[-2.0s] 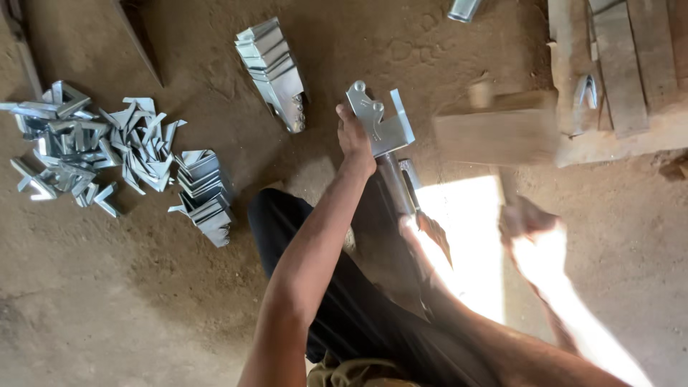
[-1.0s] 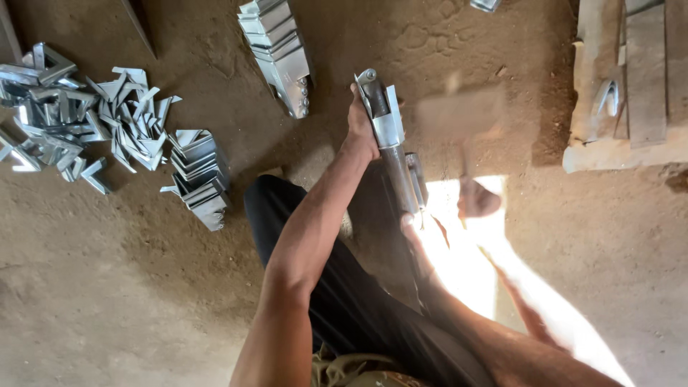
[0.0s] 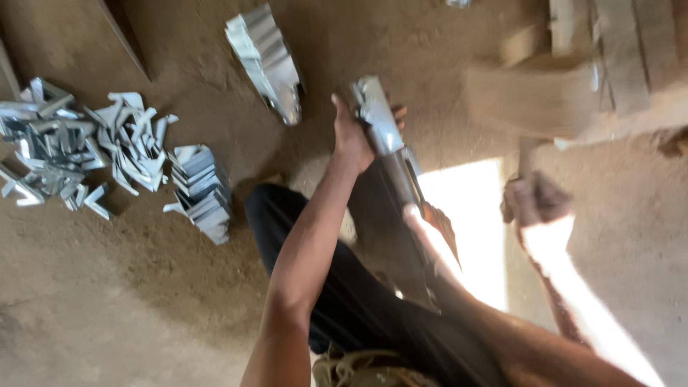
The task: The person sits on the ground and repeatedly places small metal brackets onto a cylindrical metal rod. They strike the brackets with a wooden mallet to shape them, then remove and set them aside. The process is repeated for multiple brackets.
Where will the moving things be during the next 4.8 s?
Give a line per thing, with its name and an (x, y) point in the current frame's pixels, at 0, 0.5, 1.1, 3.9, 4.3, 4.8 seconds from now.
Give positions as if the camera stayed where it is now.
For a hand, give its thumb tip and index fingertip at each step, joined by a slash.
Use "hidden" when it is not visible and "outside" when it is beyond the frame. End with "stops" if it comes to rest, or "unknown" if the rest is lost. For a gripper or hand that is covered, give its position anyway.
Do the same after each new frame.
wooden mallet: (529, 102) (648, 204) (581, 173) hidden (440, 181) (452, 131)
silver metal bracket: (377, 116) (375, 109) (378, 108) hidden outside outside
silver metal bracket: hidden hidden hidden hidden (231, 103) (361, 179)
left hand: (332, 99)/(384, 99) (333, 94)/(385, 92) (355, 96)/(373, 97) (227, 133)/(121, 105) (242, 93)/(159, 76) (346, 132)/(329, 123)
right hand: (522, 184)/(512, 200) (573, 210)/(554, 228) (438, 201)/(433, 204) unknown

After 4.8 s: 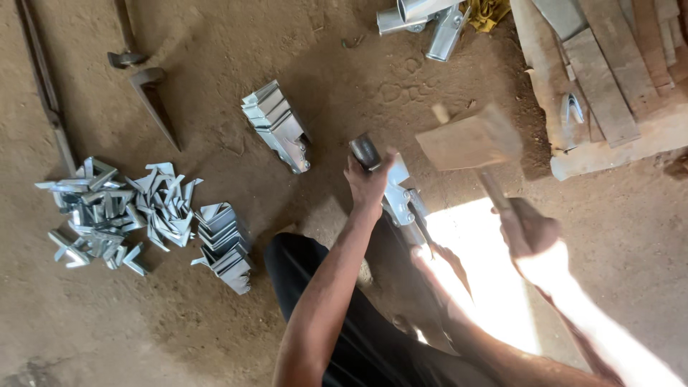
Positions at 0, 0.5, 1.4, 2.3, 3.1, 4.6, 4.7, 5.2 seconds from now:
wooden mallet: (469, 143) (461, 126) (422, 118) (494, 170) (653, 206) (462, 132) (483, 142) (574, 196)
silver metal bracket: (398, 190) (387, 181) (381, 164) (356, 118) (394, 146) (386, 149) stops
left hand: (386, 152)/(366, 150) (326, 131)/(351, 146) (331, 108)/(386, 115) (383, 133)/(369, 121) (348, 137)/(365, 140) (359, 134)/(397, 128) (357, 141)/(392, 137) (357, 142)/(394, 137)
right hand: (505, 222)/(497, 222) (472, 187)/(464, 193) (465, 165)/(458, 181) (508, 223)/(509, 245) (461, 235)/(460, 238) (476, 199)/(473, 211) (490, 200)/(490, 220) (513, 229)/(506, 242)

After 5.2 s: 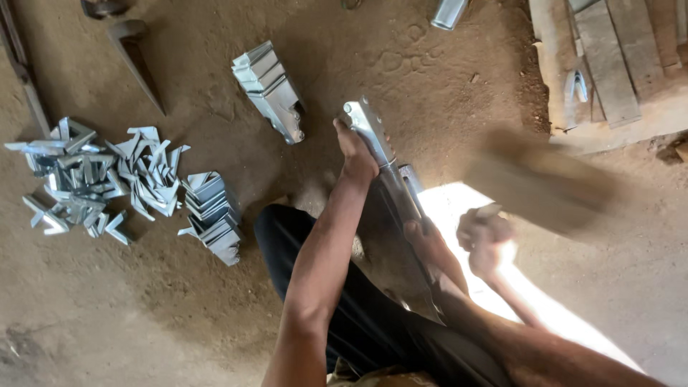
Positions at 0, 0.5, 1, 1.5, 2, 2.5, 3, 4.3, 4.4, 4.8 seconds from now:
wooden mallet: (543, 185) (424, 161) (486, 123) (536, 91) (470, 161) (472, 173) (576, 141) (422, 84) (572, 72) (467, 127)
silver metal bracket: (369, 131) (368, 129) (372, 131) (372, 129) (349, 25) hidden hidden hidden hidden hidden
silver metal bracket: hidden hidden hidden hidden hidden (274, 117) (386, 148) (377, 133) (378, 131) (378, 140)
left hand: (334, 119)/(373, 116) (348, 122)/(367, 116) (338, 118)/(390, 117) (337, 109)/(381, 117) (316, 19)/(340, 25) (289, 117)/(224, 102) (335, 102)/(349, 106) (330, 79)/(389, 90) (329, 75)/(394, 83) (364, 100)/(362, 108)
right hand: (481, 216)/(474, 227) (420, 224)/(423, 215) (501, 203)/(497, 224) (474, 177)/(468, 199) (482, 218)/(482, 219) (487, 233)/(494, 234) (526, 189)/(507, 193) (458, 141)/(445, 160) (478, 138)/(455, 157) (478, 183)/(480, 206)

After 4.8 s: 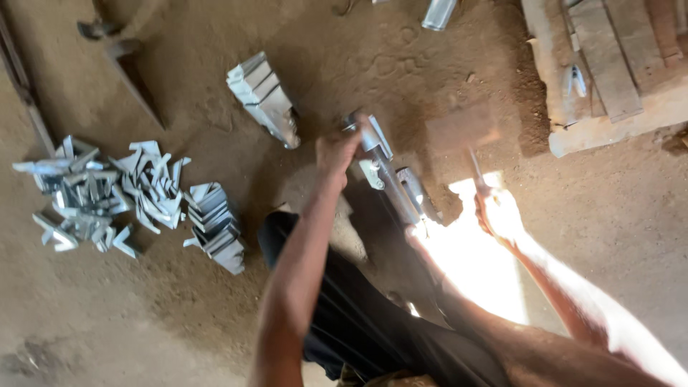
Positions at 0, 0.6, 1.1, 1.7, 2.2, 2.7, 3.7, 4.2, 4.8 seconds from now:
wooden mallet: (463, 129) (493, 153) (658, 234) (575, 132) (454, 114) (582, 147) (477, 136) (493, 112) (480, 167)
silver metal bracket: (372, 147) (372, 130) (380, 126) (373, 129) (370, 130) (372, 136) (374, 137) (376, 135) outside
left hand: (355, 109)/(356, 116) (337, 114)/(328, 118) (329, 117)/(356, 124) (337, 107)/(380, 107) (336, 114)/(387, 111) (330, 126)/(383, 120) (338, 127)/(393, 126) (345, 117)/(383, 124) (333, 42)/(274, 19)
right hand: (477, 185)/(479, 208) (498, 214)/(497, 233) (436, 210)/(431, 208) (474, 201)/(469, 204) (470, 182)/(473, 200) (506, 213)/(496, 237) (493, 218)/(493, 233) (488, 194)/(483, 216) (492, 223)/(495, 241)

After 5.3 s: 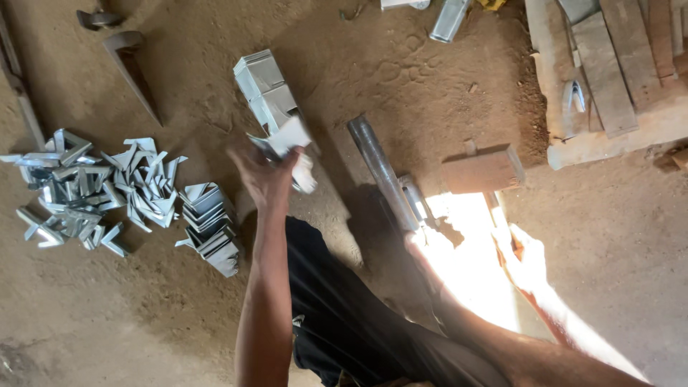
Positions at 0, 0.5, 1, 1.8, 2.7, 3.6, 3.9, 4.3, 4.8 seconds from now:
wooden mallet: (484, 172) (602, 211) (410, 127) (531, 83) (492, 161) (432, 167) (429, 161) (441, 128) (627, 184)
silver metal bracket: (288, 151) (387, 162) (378, 164) (374, 143) (373, 150) (368, 142) (367, 140) (369, 145) (374, 147)
left hand: (300, 153)/(254, 139) (320, 114)/(346, 115) (317, 105)/(359, 118) (321, 90)/(390, 95) (345, 129)/(327, 120) (337, 127)/(372, 127) (340, 123)/(381, 127) (340, 129)/(383, 127) (337, 134)/(381, 130)
right hand: (493, 228)/(498, 240) (507, 196)/(490, 192) (454, 169)/(454, 177) (468, 156)/(450, 171) (502, 218)/(501, 239) (470, 207)/(476, 190) (456, 211)/(460, 201) (457, 191)/(458, 204) (519, 239)/(503, 241)

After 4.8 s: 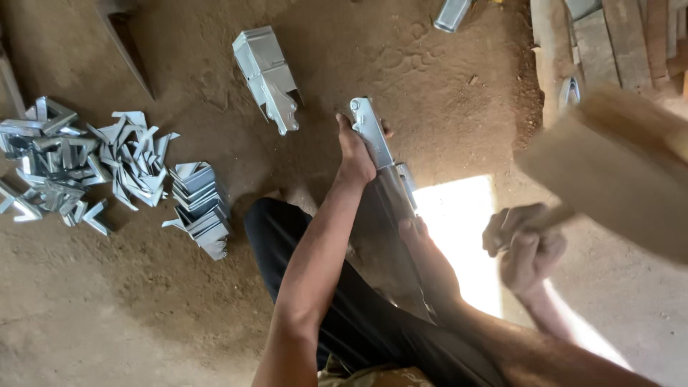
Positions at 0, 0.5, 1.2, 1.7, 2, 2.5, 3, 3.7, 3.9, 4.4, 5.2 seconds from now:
wooden mallet: (613, 172) (635, 260) (640, 217) (612, 178) (446, 144) (467, 178) (586, 132) (439, 94) (589, 178) (483, 138) (440, 79)
silver metal bracket: (371, 132) (371, 133) (371, 129) (372, 128) (344, 57) hidden hidden hidden hidden hidden hidden
silver metal bracket: hidden hidden hidden hidden hidden (272, 105) (388, 157) (375, 156) (378, 152) (373, 147) (373, 134)
left hand: (335, 116)/(378, 115) (349, 122)/(366, 123) (341, 115)/(392, 115) (344, 111)/(385, 119) (329, 35)/(358, 42) (290, 106)/(216, 81) (332, 105)/(359, 112) (322, 92)/(351, 107) (322, 87)/(355, 101) (321, 82)/(368, 88) (328, 70)/(391, 71)
right hand: (508, 223)/(493, 226) (496, 223)/(485, 224) (576, 212)/(546, 224) (476, 187)/(458, 197) (457, 203)/(460, 206) (472, 237)/(480, 246) (524, 185)/(502, 199) (460, 159)/(456, 171) (459, 197)/(446, 186) (464, 158)/(448, 159) (452, 151)/(431, 157)

